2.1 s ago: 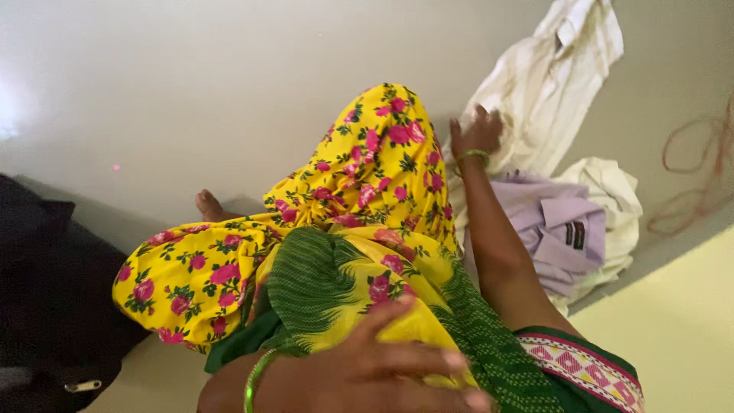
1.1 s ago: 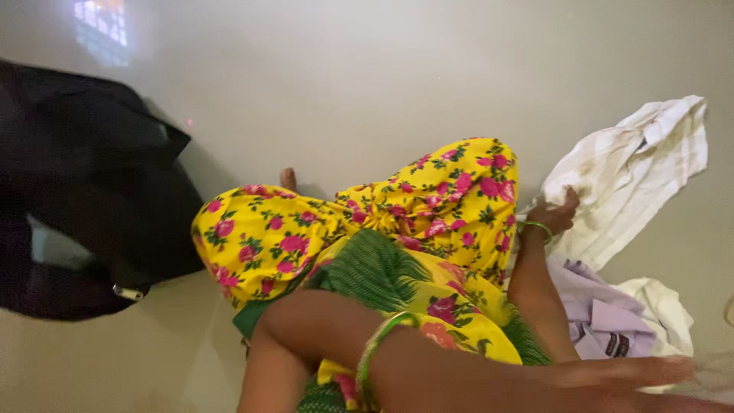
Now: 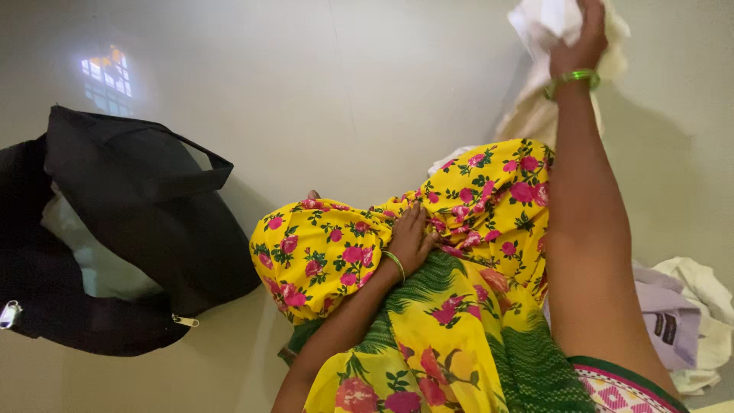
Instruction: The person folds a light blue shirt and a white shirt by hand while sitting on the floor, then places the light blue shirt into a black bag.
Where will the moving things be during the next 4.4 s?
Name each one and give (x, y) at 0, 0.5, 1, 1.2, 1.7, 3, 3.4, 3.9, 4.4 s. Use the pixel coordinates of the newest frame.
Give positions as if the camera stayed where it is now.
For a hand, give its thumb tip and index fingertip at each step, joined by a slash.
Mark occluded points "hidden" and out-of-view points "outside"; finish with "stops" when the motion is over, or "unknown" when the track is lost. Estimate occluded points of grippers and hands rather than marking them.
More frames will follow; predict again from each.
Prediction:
white shirt with beige stripes: (550, 52) (415, 79) (429, 83) (417, 95) (397, 101) (365, 123) (370, 118) (369, 115) (369, 109)
left hand: (434, 235)/(421, 208) (430, 213)/(422, 197) (412, 181)/(400, 176) (408, 177)/(392, 169) (400, 182)/(389, 171) (255, 179)/(251, 176) (348, 193)/(349, 185) (349, 199)/(350, 191) (353, 208)/(350, 202)
right hand: (560, 39)/(578, 5) (442, 18)/outside (429, 169)/(447, 139) (412, 191)/(414, 156) (409, 192)/(396, 161) (450, 137)/(454, 135) (440, 154)/(442, 147) (416, 180)/(421, 177) (421, 183)/(423, 163)

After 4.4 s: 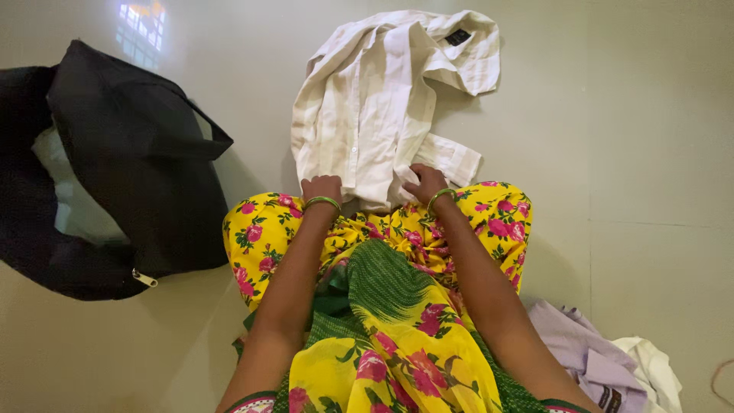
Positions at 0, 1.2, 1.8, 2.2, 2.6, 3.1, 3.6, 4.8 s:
white shirt with beige stripes: (378, 106) (374, 105) (370, 107) (371, 111) (367, 112) (365, 111) (366, 104) (367, 89)
left hand: (338, 192)/(336, 187) (352, 188)/(353, 174) (354, 180)/(350, 172) (347, 178)/(342, 173) (360, 185)/(357, 180) (346, 169)/(343, 167) (333, 159)/(324, 156) (369, 186)/(364, 182)
right hand: (405, 188)/(411, 172) (400, 181)/(399, 169) (396, 196)/(396, 156) (402, 183)/(408, 158) (401, 176)/(406, 158) (407, 157)/(412, 149) (398, 162)/(401, 152) (375, 186)/(383, 183)

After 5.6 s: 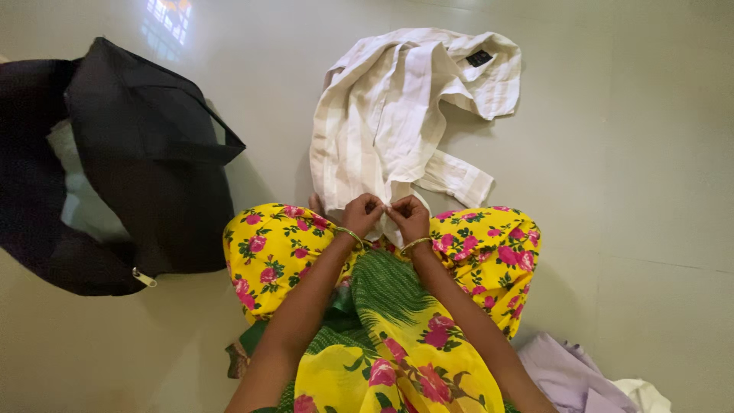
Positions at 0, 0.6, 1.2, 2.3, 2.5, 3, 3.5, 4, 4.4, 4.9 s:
left hand: (384, 207)/(379, 206) (385, 207)/(379, 204) (384, 203)/(381, 201) (383, 208)/(381, 206) (384, 207)/(379, 209) (379, 203)/(376, 201) (381, 201)/(377, 192) (374, 211)/(367, 196) (369, 191)/(364, 176) (373, 177)/(365, 172)
right hand: (387, 208)/(395, 208) (386, 209)/(394, 208) (391, 208)/(400, 202) (387, 211)/(396, 203) (384, 210)/(395, 206) (382, 211)/(394, 206) (387, 208)/(395, 199) (384, 209)/(389, 201) (399, 187)/(396, 193) (401, 185)/(403, 192)

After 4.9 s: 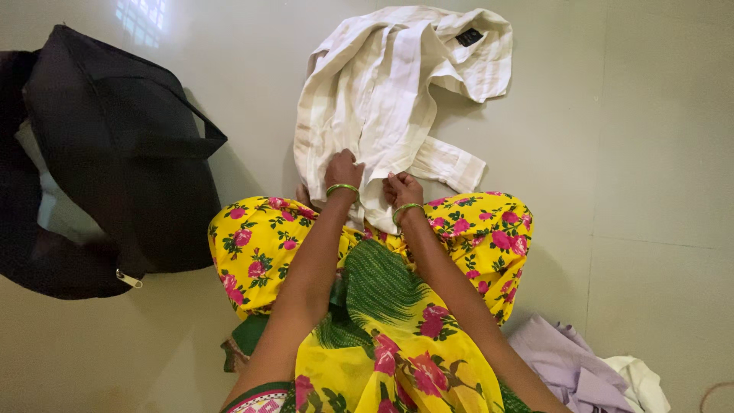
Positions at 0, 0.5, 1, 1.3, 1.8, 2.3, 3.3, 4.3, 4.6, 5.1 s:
white shirt with beige stripes: (377, 98) (373, 104) (375, 113) (375, 112) (375, 108) (374, 104) stops
left hand: (362, 165)/(353, 160) (350, 173)/(348, 160) (355, 186)/(353, 178) (353, 188)/(349, 183) (362, 190)/(359, 187) (360, 182)/(357, 180) (362, 184)/(359, 182) (369, 191)/(362, 187) (366, 188)/(361, 186) (365, 186)/(360, 184)
right hand: (390, 173)/(393, 180) (388, 178)/(392, 175) (376, 194)/(380, 190) (372, 197)/(374, 193) (371, 193)/(374, 189) (373, 190)/(377, 188) (370, 194)/(374, 188) stops

